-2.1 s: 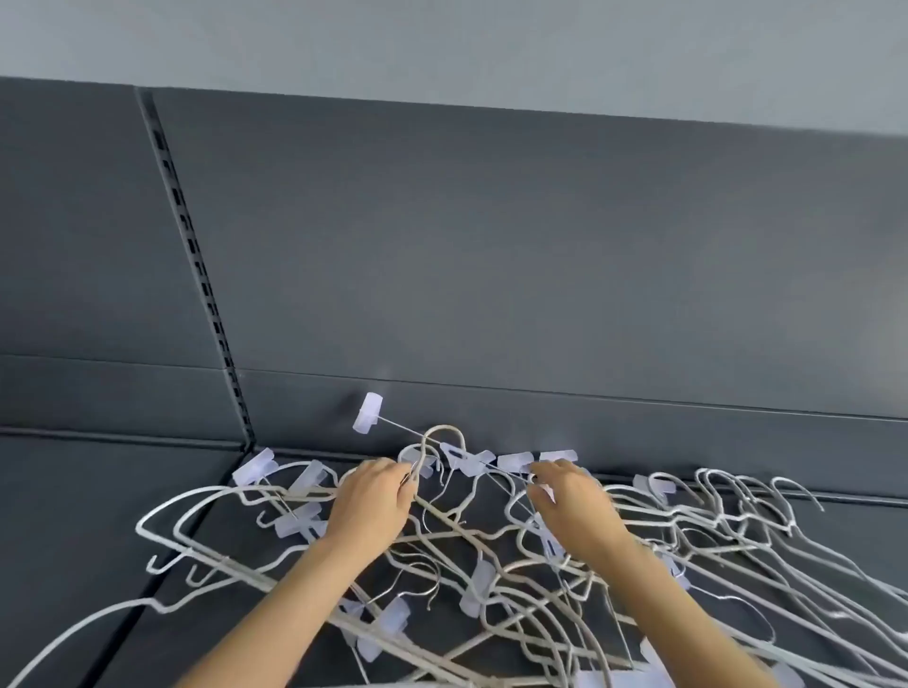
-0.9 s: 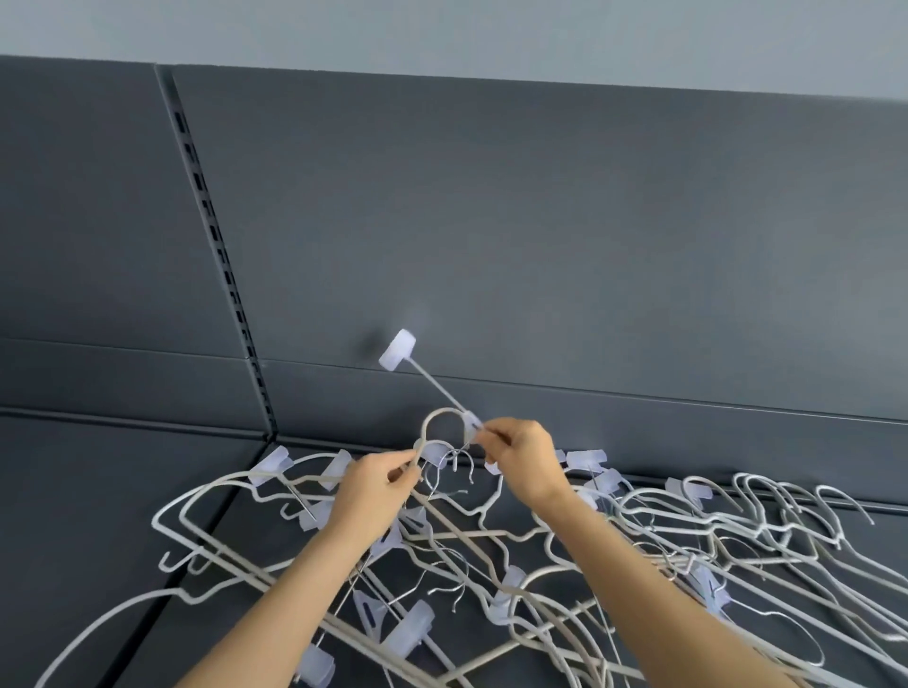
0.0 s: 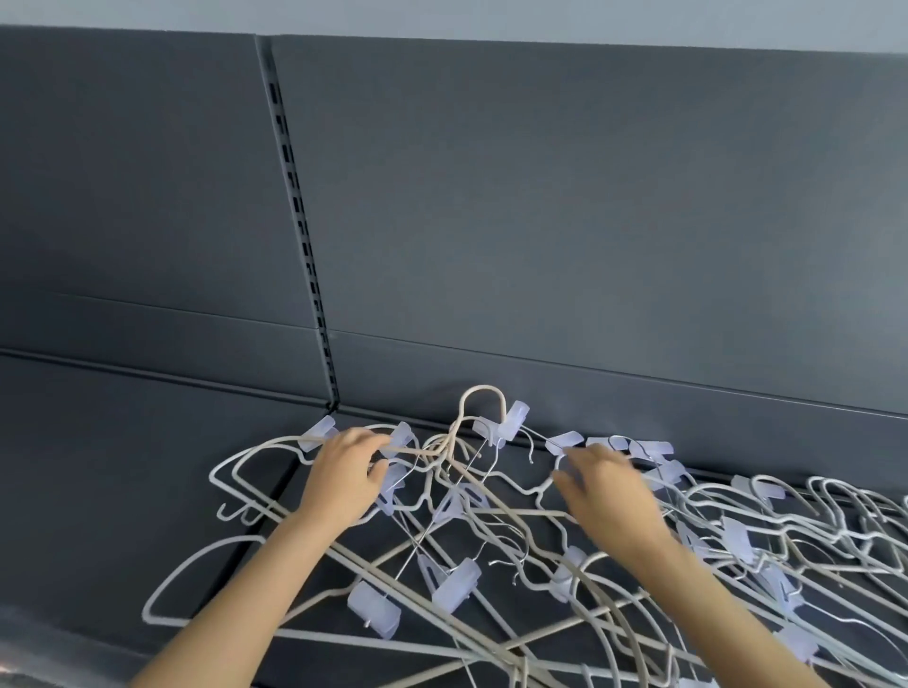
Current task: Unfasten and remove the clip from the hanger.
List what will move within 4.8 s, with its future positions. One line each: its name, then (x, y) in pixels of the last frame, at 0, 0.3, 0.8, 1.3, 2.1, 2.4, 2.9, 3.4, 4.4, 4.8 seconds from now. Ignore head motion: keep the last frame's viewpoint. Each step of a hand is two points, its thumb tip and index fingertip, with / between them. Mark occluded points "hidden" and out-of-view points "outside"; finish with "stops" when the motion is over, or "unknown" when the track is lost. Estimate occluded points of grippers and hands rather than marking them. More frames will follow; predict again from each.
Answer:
beige wire hanger: (433, 511) (434, 480) (474, 469) (438, 528) (514, 452) (539, 462) (512, 439) (486, 392) (369, 446) (123, 463)
white wire hanger: (423, 532) (423, 532) (423, 532) (423, 532) (506, 442) (521, 447) (492, 429) (479, 379) (373, 434) (170, 458)
metal hanger with translucent clips: (386, 499) (386, 499) (386, 499) (386, 499) (386, 499) (386, 499) (447, 459) (442, 442) (416, 472) hidden
left hand: (382, 452)/(388, 429) (324, 451)/(335, 422) (315, 463)/(326, 454) (341, 497)/(350, 486) (297, 446)/(308, 422) (368, 400)/(364, 364) (374, 372)/(379, 342) (364, 363)/(353, 374) (198, 413)/(224, 401) outside
right hand: (555, 468)/(561, 478) (511, 464)/(518, 489) (542, 455)/(570, 488) (492, 537)/(514, 551) (616, 465)/(609, 481) (645, 488)/(637, 499) (608, 443)/(596, 456) (599, 371)/(587, 373) (473, 427)/(469, 436) (205, 412)/(202, 428)

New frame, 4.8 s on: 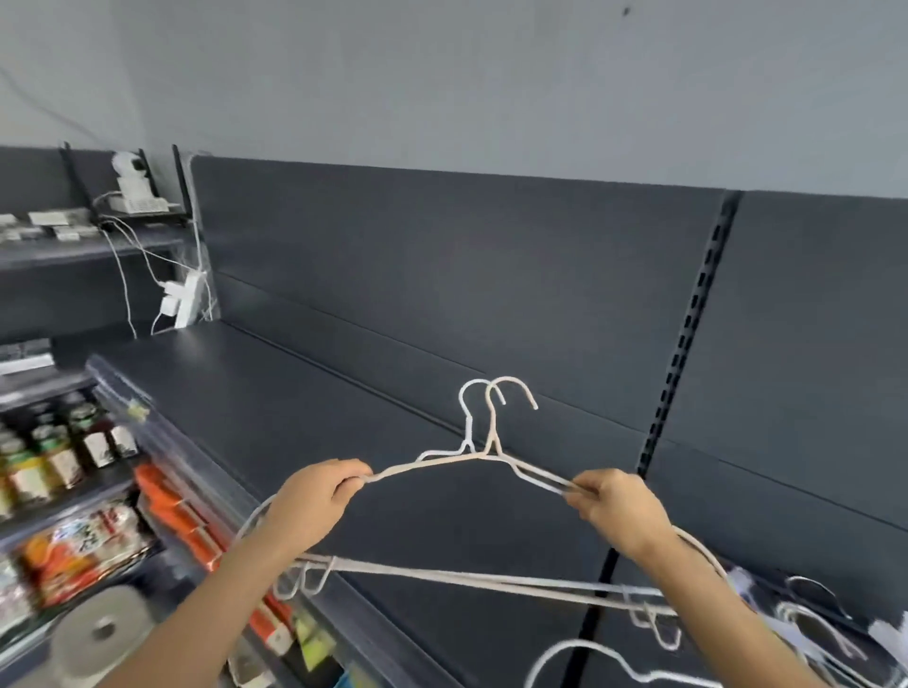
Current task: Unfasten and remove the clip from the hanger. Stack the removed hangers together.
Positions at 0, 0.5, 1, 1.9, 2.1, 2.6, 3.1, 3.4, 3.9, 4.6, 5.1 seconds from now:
beige wire hanger: (480, 514) (364, 474) (357, 460) (353, 489) (340, 478) (361, 503) (362, 508) (373, 506) (373, 506) (373, 506) hidden
white wire hanger: (465, 511) (364, 480) (357, 470) (315, 433) (306, 424) (312, 419) (312, 419) (312, 419) (312, 419) hidden hidden
left hand: (358, 477)/(372, 475) (299, 496)/(303, 442) (306, 489)/(313, 430) (275, 454)/(262, 432) (283, 437)/(273, 424) (329, 534)/(342, 469) (341, 520)/(334, 486) (398, 520)/(396, 484) outside/(651, 620) outside outside
right hand: (568, 493)/(565, 508) (434, 459)/(427, 465) (393, 504)/(418, 437) (412, 523)/(425, 446) (403, 512)/(409, 440) (433, 541)/(439, 464) (439, 541)/(449, 471) (499, 565)/(517, 513) outside outside outside

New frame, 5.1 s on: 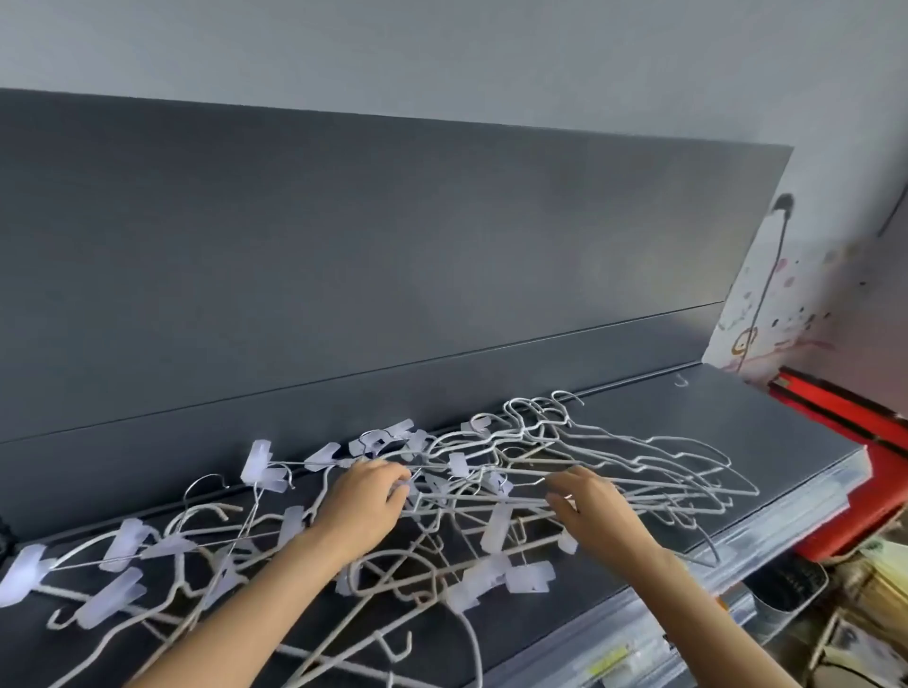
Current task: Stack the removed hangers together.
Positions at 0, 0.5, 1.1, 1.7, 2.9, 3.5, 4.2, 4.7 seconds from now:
pair of white wire hangers: (560, 468) (554, 469) (531, 437) (525, 452) (575, 461) (603, 376) (512, 386) (332, 519)
left hand: (404, 474)/(412, 464) (436, 467)/(417, 445) (408, 427)/(412, 420) (381, 438)/(391, 434) (438, 429)/(442, 415) (436, 435)/(439, 444) (437, 381)/(409, 339) (204, 533)/(178, 530)
right hand: (549, 488)/(548, 493) (579, 450)/(587, 457) (563, 391)/(576, 409) (567, 402)/(582, 423) (606, 434)/(619, 444) (648, 350)/(668, 366) (549, 355)/(579, 365) (393, 438)/(421, 450)

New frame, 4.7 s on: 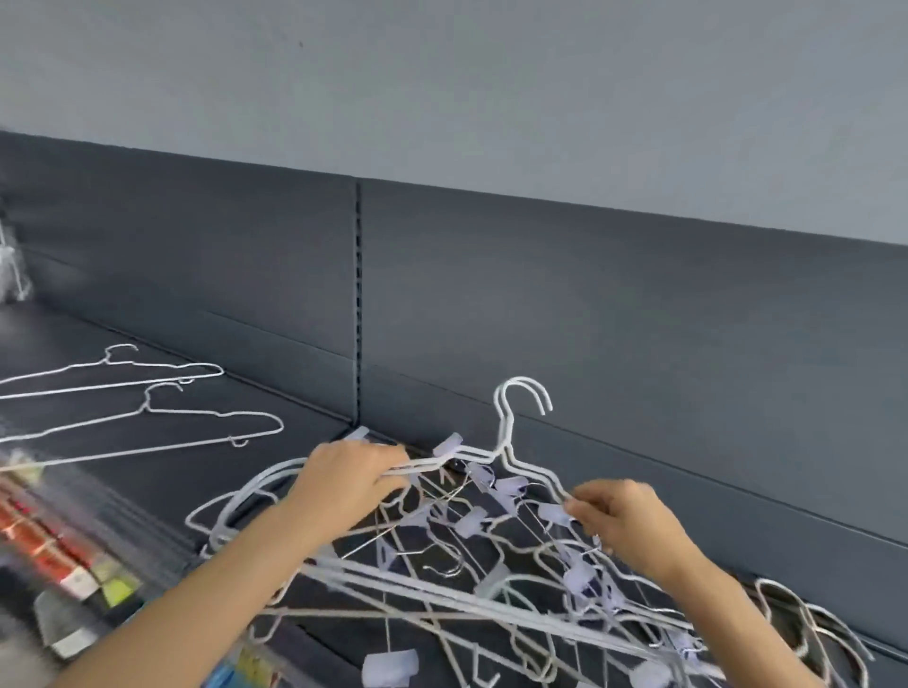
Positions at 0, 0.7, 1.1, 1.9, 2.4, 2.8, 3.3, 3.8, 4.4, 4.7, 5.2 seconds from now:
pair of white wire hangers: (490, 525) (108, 429) (87, 390) (77, 366) (74, 368) (74, 368) (74, 368) hidden hidden hidden hidden
left hand: (415, 464)/(406, 454) outside/(8, 382) outside/(6, 360) (22, 392)/(13, 353) (76, 369)/(89, 352) (153, 389)/(172, 376) (264, 447)/(291, 426) (416, 548)/(443, 524) (603, 575)/(611, 572) (647, 576)/(649, 571) (653, 613)/(660, 600)
right hand: (567, 497)/(586, 526) (208, 390)/(201, 402) (174, 364)/(166, 373) (186, 369)/(190, 366) (184, 382)/(194, 380) (225, 407)/(242, 399) (337, 500)/(366, 488) (502, 654)/(536, 636) outside/(745, 672) outside outside

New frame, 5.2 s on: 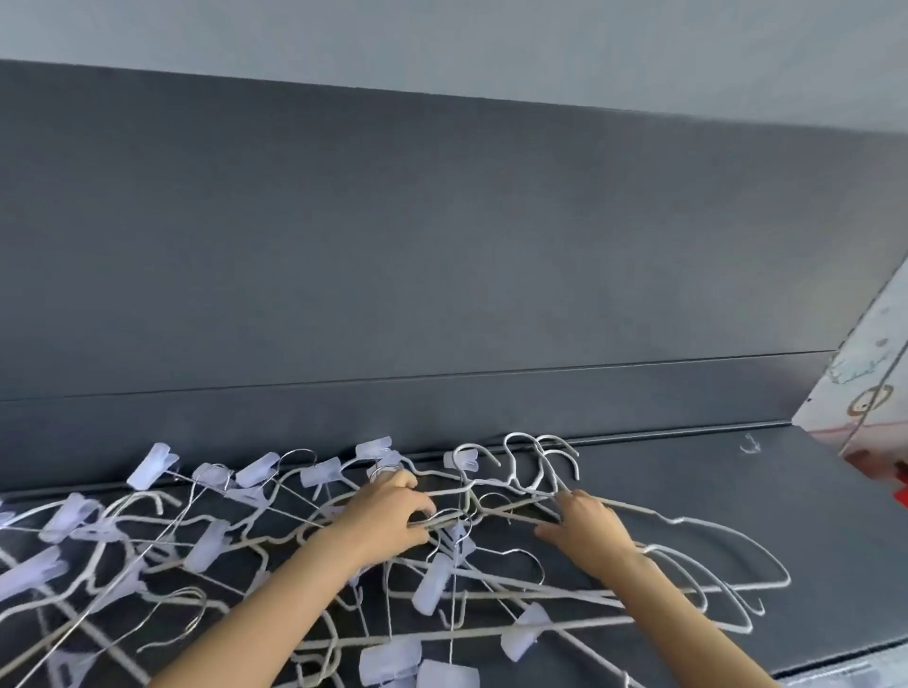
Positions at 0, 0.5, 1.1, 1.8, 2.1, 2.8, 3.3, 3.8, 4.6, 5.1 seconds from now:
beige wire hanger: (504, 539) (487, 515) (502, 484) (537, 437) (556, 448) (548, 453) (461, 505) (457, 488) (500, 405) (481, 432)
white wire hanger: (542, 539) (525, 514) (536, 485) (564, 452) (587, 464) (579, 469) (486, 524) (491, 504) (532, 430) (510, 450)
metal hanger with translucent clips: (404, 518) (404, 518) (404, 518) (412, 462) (439, 456) (448, 464) (246, 593) (303, 550) (282, 534) (290, 560)
left hand: (429, 524)/(436, 504) (414, 474)/(412, 474) (371, 464)/(352, 441) (321, 487)/(305, 511) (347, 450)/(341, 463) (446, 325)/(430, 339) (212, 464)/(240, 435) (193, 508)/(204, 486) (163, 476)/(179, 465) (269, 431)/(261, 390)
right hand: (537, 522)/(556, 514) (557, 463)/(572, 468) (584, 440)/(594, 450) (611, 419)/(615, 431) (631, 435)/(636, 445) (629, 444)/(636, 452) (527, 475)/(529, 500) (532, 447)/(542, 478) (569, 380)/(563, 385) (549, 401)/(546, 419)

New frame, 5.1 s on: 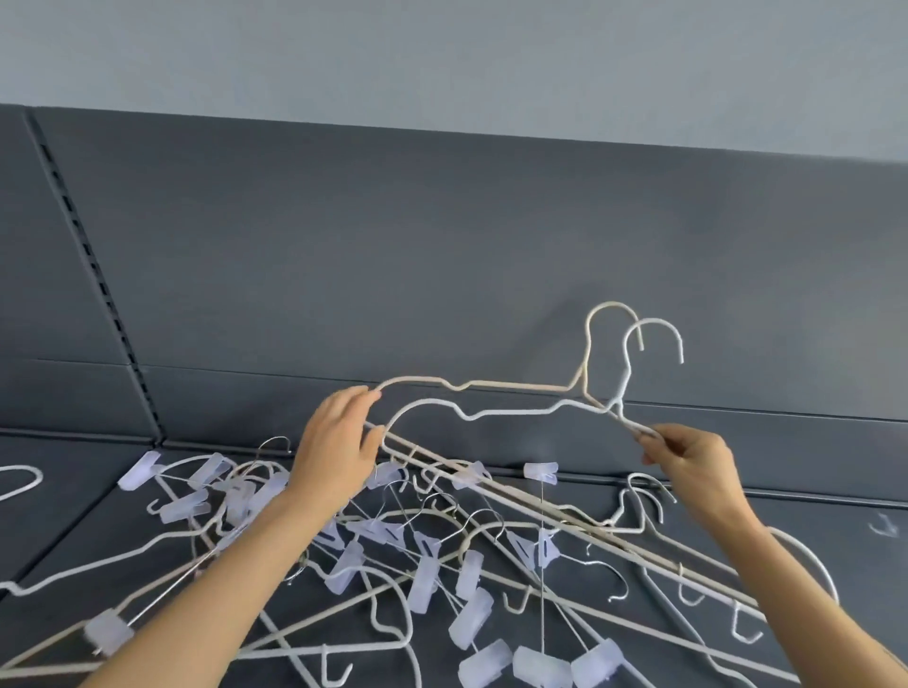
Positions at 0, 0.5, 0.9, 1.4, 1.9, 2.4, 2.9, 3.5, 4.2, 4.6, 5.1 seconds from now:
beige wire hanger: (565, 454) (492, 487) (283, 526) outside outside outside stops
white wire hanger: (593, 475) (534, 503) (318, 525) outside outside outside outside outside outside outside hidden
left hand: (378, 419)/(375, 384) (401, 458)/(403, 439) (105, 546)/(137, 507) outside outside outside outside outside outside outside (65, 606)/(118, 566)
right hand: (640, 432)/(635, 449) (581, 456)/(583, 478) (356, 468)/(360, 439) outside outside outside outside outside outside outside/(29, 490) outside/(257, 628)

